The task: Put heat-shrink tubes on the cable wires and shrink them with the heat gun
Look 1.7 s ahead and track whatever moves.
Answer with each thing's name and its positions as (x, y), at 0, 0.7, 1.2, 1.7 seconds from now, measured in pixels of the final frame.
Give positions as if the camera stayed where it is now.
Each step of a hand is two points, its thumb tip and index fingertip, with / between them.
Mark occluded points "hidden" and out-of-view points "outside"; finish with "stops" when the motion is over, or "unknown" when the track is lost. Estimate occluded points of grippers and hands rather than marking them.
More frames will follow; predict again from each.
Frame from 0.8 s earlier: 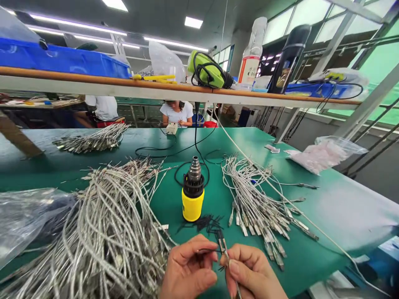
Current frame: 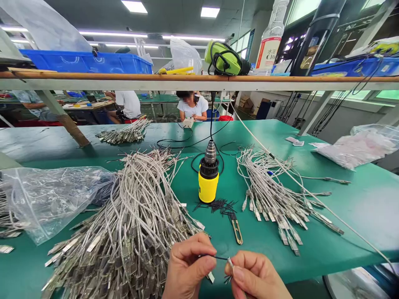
silver braided cable: (237, 248) (234, 260) (222, 265) (230, 279)
black heat-shrink tube: (218, 257) (216, 242) (205, 263) (205, 253)
left hand: (214, 259)/(216, 256) (212, 262)/(209, 275) (222, 268)/(227, 278) (222, 258)/(222, 259)

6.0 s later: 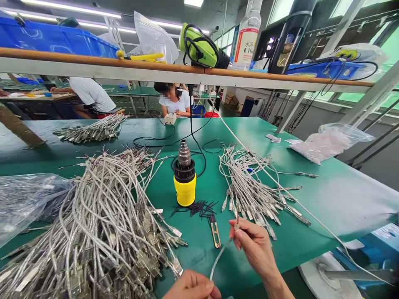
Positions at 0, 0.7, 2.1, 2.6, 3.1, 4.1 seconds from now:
silver braided cable: (219, 255) (230, 262) (209, 274) (206, 273) (199, 265) (200, 274)
black heat-shrink tube: hidden hidden (175, 247) (177, 246) (182, 250) (186, 245)
right hand: (235, 230)/(231, 226) (225, 234)/(225, 242) unknown

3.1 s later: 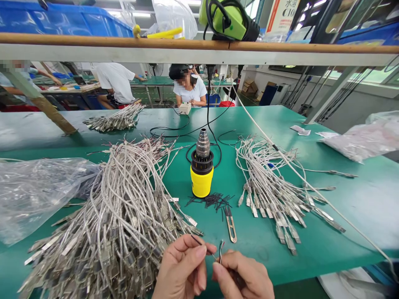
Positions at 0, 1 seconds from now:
silver braided cable: (220, 262) (221, 271)
left hand: (207, 244)/(206, 250) (218, 252)/(218, 268)

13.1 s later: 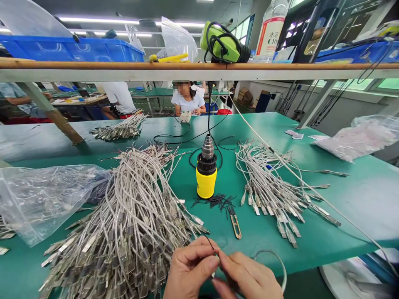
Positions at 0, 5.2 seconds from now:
silver braided cable: (278, 259) (279, 249)
black heat-shrink tube: (210, 244) (201, 251)
left hand: (220, 260)/(222, 260) (208, 258)/(211, 273)
right hand: (222, 274)/(214, 258) (233, 271)/(215, 280)

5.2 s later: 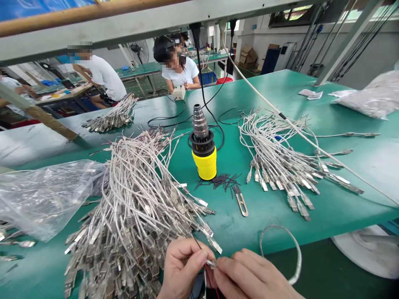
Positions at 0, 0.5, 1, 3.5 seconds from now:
silver braided cable: (293, 239) (293, 240) (293, 240) (282, 255)
left hand: (207, 251)/(212, 265) (202, 254)/(210, 260) (204, 259)/(211, 260) unknown

